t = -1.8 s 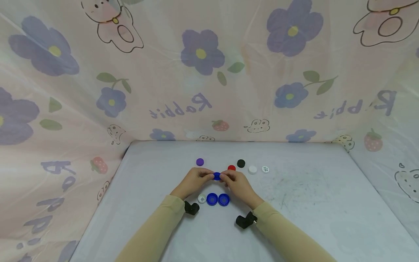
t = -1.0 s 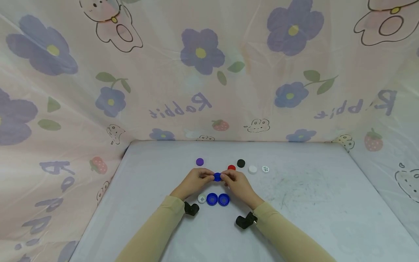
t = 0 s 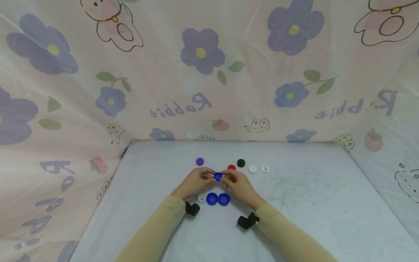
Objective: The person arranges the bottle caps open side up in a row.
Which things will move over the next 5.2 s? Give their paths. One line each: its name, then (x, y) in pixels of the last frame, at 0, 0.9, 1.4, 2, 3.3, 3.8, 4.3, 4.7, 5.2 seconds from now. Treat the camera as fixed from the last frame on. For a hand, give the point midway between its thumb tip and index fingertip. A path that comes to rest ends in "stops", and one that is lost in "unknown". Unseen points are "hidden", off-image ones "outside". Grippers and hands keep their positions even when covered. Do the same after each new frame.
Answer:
small blue bottle cap: (218, 176) (235, 194) (235, 199) stops
left hand: (218, 179) (235, 198) (234, 204) (233, 205) (206, 175) (205, 175) (202, 171) (198, 166) (201, 167)
right hand: (222, 178) (237, 197) (238, 201) (238, 203) (229, 175) (227, 171) (218, 166) (208, 163) (207, 165)

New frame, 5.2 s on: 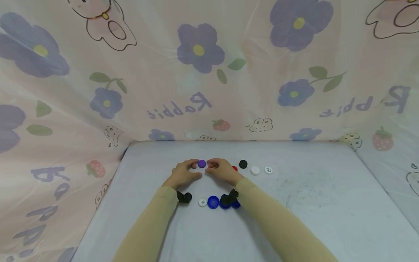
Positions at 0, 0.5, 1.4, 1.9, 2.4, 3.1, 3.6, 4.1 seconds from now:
purple bottle cap: (202, 164) (204, 170) (209, 168) (213, 171) (216, 173) stops
left hand: (202, 169) (204, 173) (211, 171) (215, 172) stops
right hand: (208, 167) (207, 171) (212, 170) (216, 173) (219, 175) (219, 173) stops

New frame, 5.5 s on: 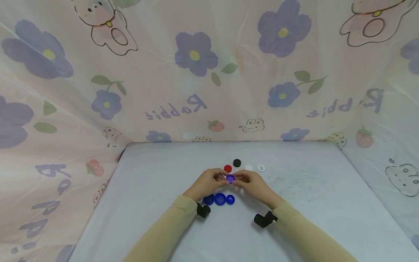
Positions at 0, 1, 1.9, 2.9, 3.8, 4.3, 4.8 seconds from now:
purple bottle cap: (230, 178) (240, 198) stops
left hand: (232, 181) (240, 202) (238, 204) (228, 188) (227, 170) (228, 174) (227, 177)
right hand: (233, 181) (243, 202) (241, 204) (242, 188) (233, 172) (232, 173) (232, 176)

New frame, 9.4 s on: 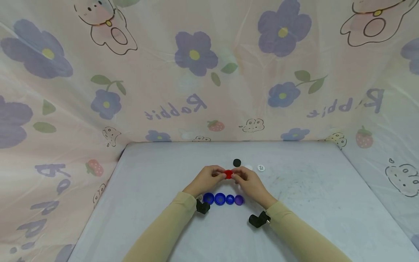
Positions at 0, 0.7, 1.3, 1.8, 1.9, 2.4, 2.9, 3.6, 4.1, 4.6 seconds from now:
red bottle cap: (228, 174) (229, 174) (234, 178) (243, 185) (246, 186) (249, 193) (249, 199) stops
left hand: (229, 176) (229, 175) (235, 182) (243, 188) (246, 189) (250, 200) (247, 205) (247, 205) (247, 205) (248, 200)
right hand: (233, 175) (233, 176) (238, 180) (246, 188) (248, 189) (252, 197) (252, 202) (252, 203) (252, 203) (253, 198)

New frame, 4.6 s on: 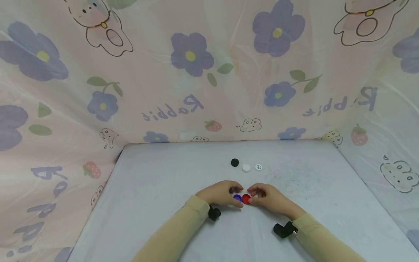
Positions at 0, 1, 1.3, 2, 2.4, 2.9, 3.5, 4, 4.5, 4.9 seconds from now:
plain white bottle cap: (246, 167) (246, 167) (246, 167) (242, 175) stops
left hand: (246, 200) (245, 174) (244, 175) (243, 179) stops
right hand: (251, 197) (250, 170) (250, 171) (247, 178) (246, 178) stops

